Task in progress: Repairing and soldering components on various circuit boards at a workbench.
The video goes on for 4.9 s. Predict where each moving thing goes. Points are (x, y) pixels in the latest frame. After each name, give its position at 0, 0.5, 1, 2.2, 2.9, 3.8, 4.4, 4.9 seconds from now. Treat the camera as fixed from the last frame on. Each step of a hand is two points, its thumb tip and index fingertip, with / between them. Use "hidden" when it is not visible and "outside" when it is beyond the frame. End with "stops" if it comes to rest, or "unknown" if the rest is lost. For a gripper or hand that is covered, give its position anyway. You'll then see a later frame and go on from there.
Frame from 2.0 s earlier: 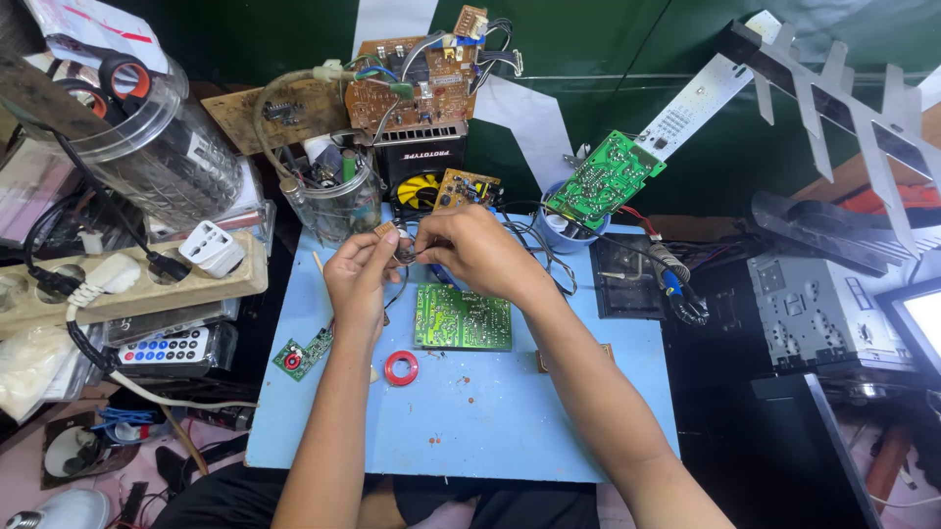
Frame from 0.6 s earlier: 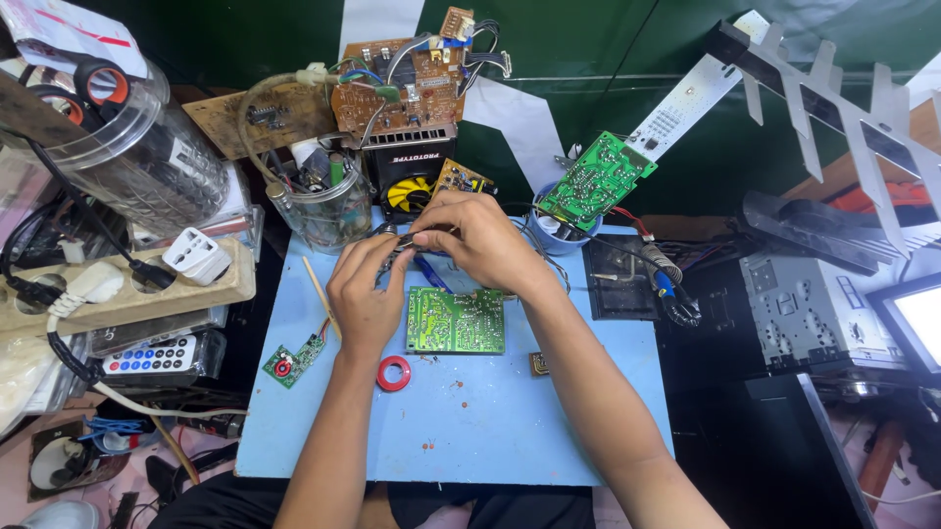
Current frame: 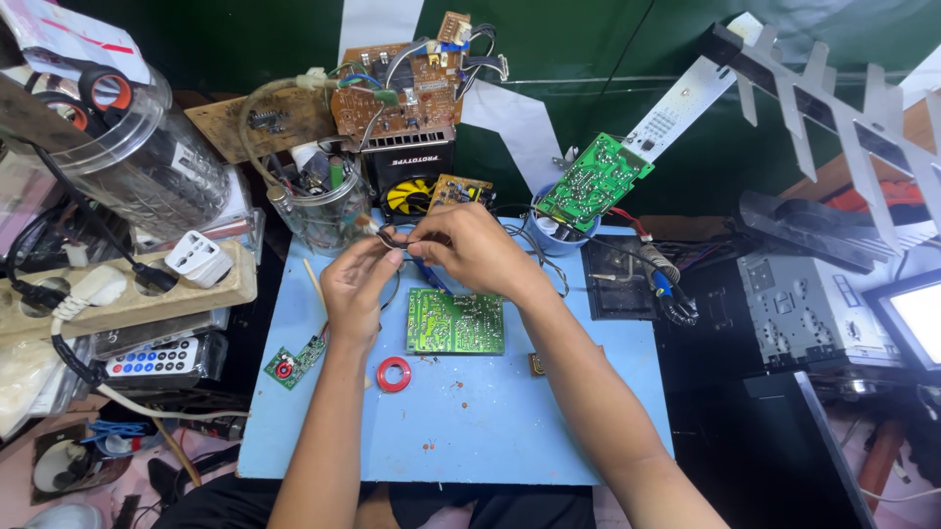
left hand: (398, 254)/(391, 237) (416, 254)/(386, 224) (409, 251)/(400, 232) (427, 261)/(422, 239) (428, 255)/(415, 227) (403, 256)/(378, 231) (446, 266)/(397, 205) (475, 302)/(465, 231)
right hand: (410, 246)/(408, 246) (415, 237)/(415, 236) (448, 187)/(453, 182) (480, 159)/(474, 160) (450, 195)/(435, 183) (466, 186)/(444, 150) (447, 86)/outside (457, 171)/(480, 173)

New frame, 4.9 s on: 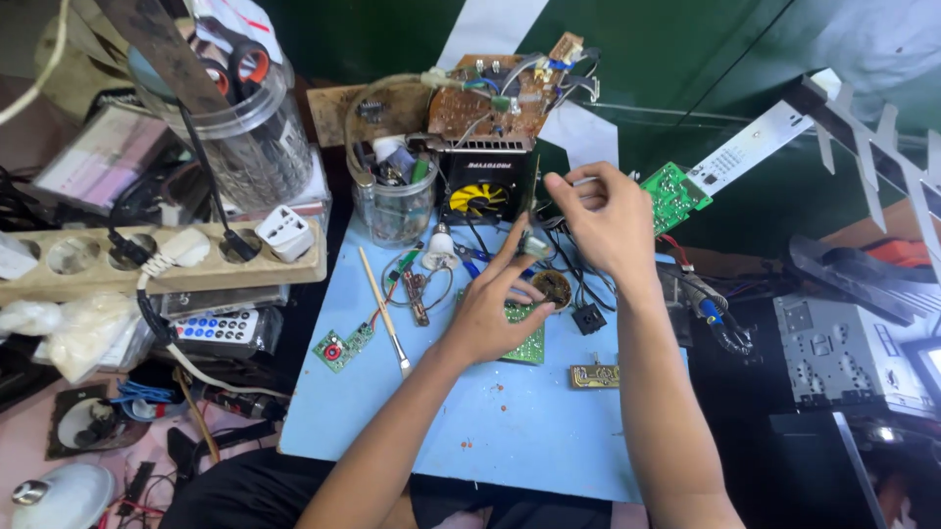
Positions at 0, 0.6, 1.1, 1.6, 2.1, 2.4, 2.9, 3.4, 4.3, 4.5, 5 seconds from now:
large brown circuit board with wires and green underside: (493, 98) (493, 98) (493, 98) (493, 98) (497, 103) (523, 133) (516, 107) (504, 59) (513, 132) (515, 132) (523, 138)
yellow-brown power supply board with cables: (535, 188) (530, 208) (539, 206) (540, 203) (562, 203) (570, 210) stops
left hand: (551, 308)/(548, 239) (535, 292)/(540, 287) (481, 252)/(472, 218) (502, 209)/(514, 202) (475, 112)/(484, 69) (515, 105)/(536, 105) (485, 80)/(525, 62) (456, 22)/outside (520, 168)/(529, 169) (505, 155)/(509, 154) (523, 167)/(512, 135)
right hand: (547, 181)/(564, 185) (565, 214)/(557, 195) (584, 211)/(573, 189) (537, 206)/(551, 181) (561, 185)/(572, 167) (648, 141)/(594, 159) (571, 170)/(577, 143) (545, 186)/(559, 150) (587, 197)/(574, 141) (580, 196)/(576, 142) (673, 151)/(592, 142)

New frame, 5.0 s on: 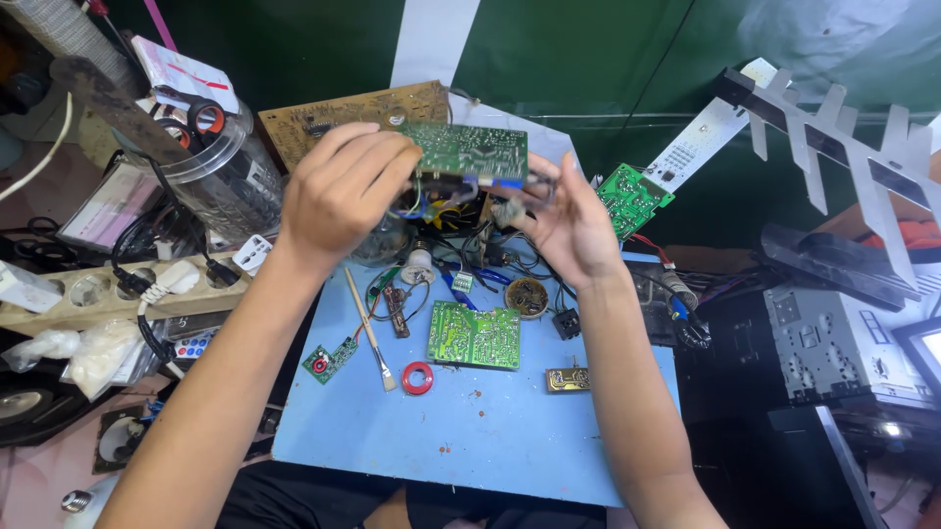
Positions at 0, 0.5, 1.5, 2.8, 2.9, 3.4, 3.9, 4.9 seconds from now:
large brown circuit board with wires and green underside: (453, 154) (441, 111) (424, 94) (395, 39) (398, 44) (393, 61) (406, 65) (398, 66)
yellow-brown power supply board with cables: (487, 223) (487, 223) (496, 197) (545, 162) (549, 162) (566, 148) (580, 133) (586, 127)
long tan circuit board with green underside: (353, 118) hidden hidden (382, 129) (380, 136) (377, 135) (378, 138) hidden
left hand: (419, 181)/(417, 154) (406, 116)/(412, 85) (378, 92)/(399, 54) (371, 39)/(346, 10) (363, 32)/(348, 8) (374, 39)/outside (385, 54)/(391, 18) (362, 4)/(343, 1)
right hand: (573, 154)/(510, 152) (522, 169)/(517, 143) (473, 240)/(486, 205) (522, 190)/(540, 161) (524, 188)/(546, 160) (541, 170)/(572, 143) (560, 154)/(595, 134) (624, 143)/(653, 135)

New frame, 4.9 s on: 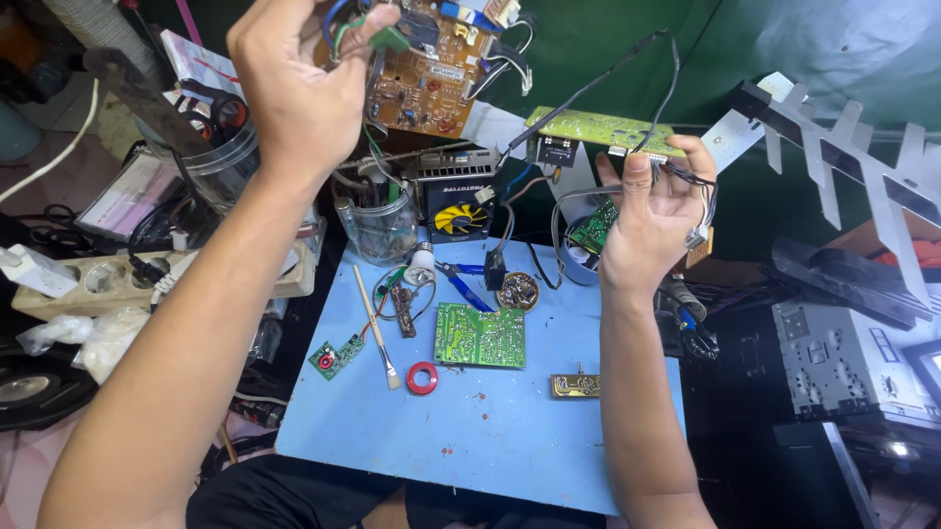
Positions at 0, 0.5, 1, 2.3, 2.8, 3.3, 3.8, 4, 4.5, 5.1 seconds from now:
large brown circuit board with wires and green underside: (421, 71) (393, 57) (363, 41) (351, 91) (403, 231) (421, 242) (388, 151) (374, 126) (374, 127) (359, 137)
yellow-brown power supply board with cables: (606, 137) (553, 152) (538, 159) (576, 150) (568, 158) (574, 154) (585, 151) (574, 153) (558, 156) (552, 158)
long tan circuit board with green underside: hidden hidden (388, 174) (398, 172) (387, 170) (391, 174) (418, 134) (429, 118) (292, 102) (292, 102)
right hand: (641, 154)/(670, 146) (599, 155)/(606, 150) (575, 159)/(586, 152) (624, 148)/(632, 147) (618, 142)/(621, 142) (628, 143)/(630, 143) (638, 140)/(632, 142) (625, 144)/(625, 149) (610, 147)/(608, 151) (603, 149)/(601, 155)

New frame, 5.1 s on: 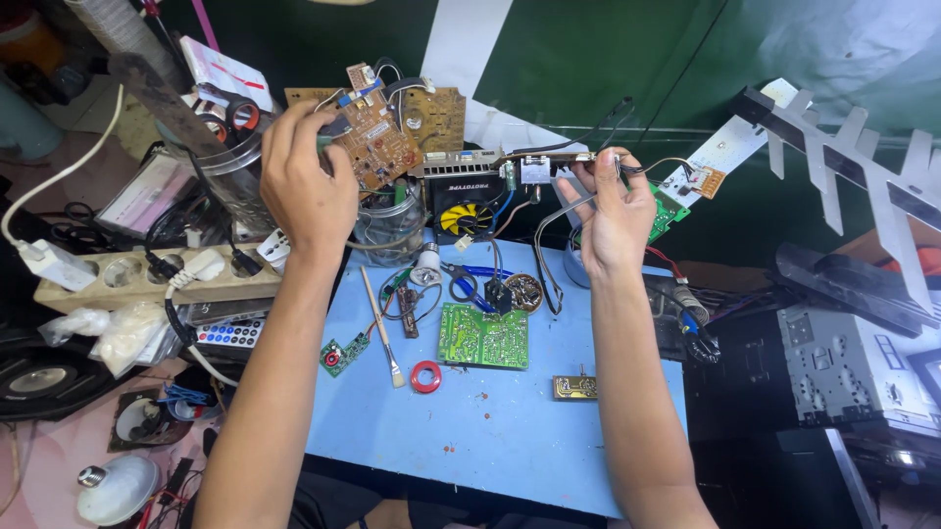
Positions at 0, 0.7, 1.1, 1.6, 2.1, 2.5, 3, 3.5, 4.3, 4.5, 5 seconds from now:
large brown circuit board with wires and green underside: (368, 140) (323, 155) stops
yellow-brown power supply board with cables: (556, 162) (523, 125) (496, 122) (467, 112) (471, 111) (472, 117) (469, 116) (465, 125) (471, 123) stops
left hand: (318, 151)/(331, 119) (369, 151)/(366, 131) (463, 169)/(436, 93) (428, 126)/(402, 77) (430, 118)/(410, 70) (443, 145)/(416, 84) (445, 142)/(419, 87) (436, 131)/(407, 95) (456, 145)/(416, 102) (458, 147)/(415, 93) (458, 150)/(418, 89)
right hand: (606, 153)/(605, 159) (567, 102)/(572, 106) (542, 89)/(541, 106) (502, 87)/(517, 90) (498, 92)/(513, 81) (511, 104)/(526, 94) (508, 102)/(524, 93) (521, 118)/(542, 142) (503, 135)/(509, 123) (514, 124)/(511, 118) (520, 125)/(512, 121)

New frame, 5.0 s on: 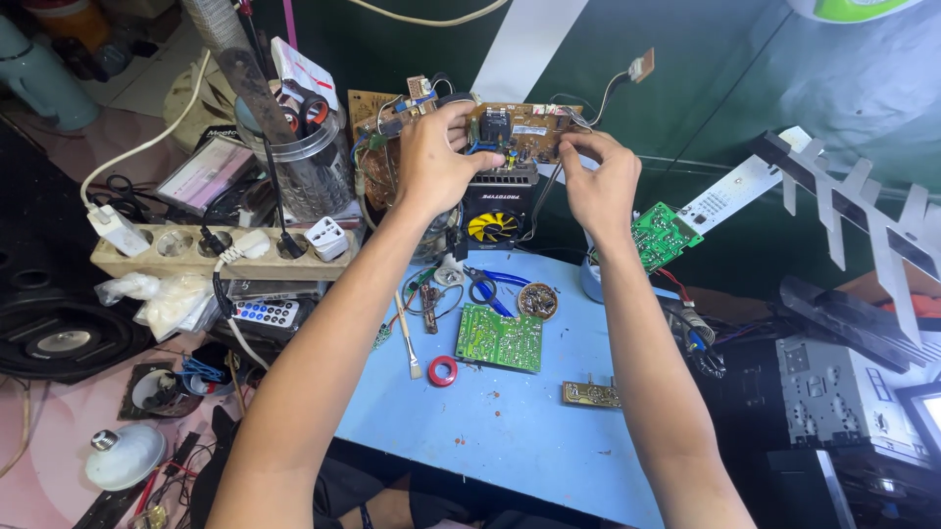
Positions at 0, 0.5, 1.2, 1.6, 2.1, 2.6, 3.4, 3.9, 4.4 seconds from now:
left hand: (507, 162)/(476, 104) (505, 159)/(480, 104) (499, 161)/(478, 106) (495, 166)/(473, 107) (491, 167)/(464, 110) (402, 224)/(397, 220) (452, 284)/(442, 276) (463, 343)/(459, 322) (472, 345)/(457, 323)
right hand: (565, 144)/(557, 140) (568, 149)/(563, 142) (551, 169)/(552, 151) (563, 178)/(560, 158) (566, 182)/(567, 162) (591, 207)/(609, 215) (559, 206)/(566, 206) (521, 260)/(521, 251) (522, 268)/(521, 255)

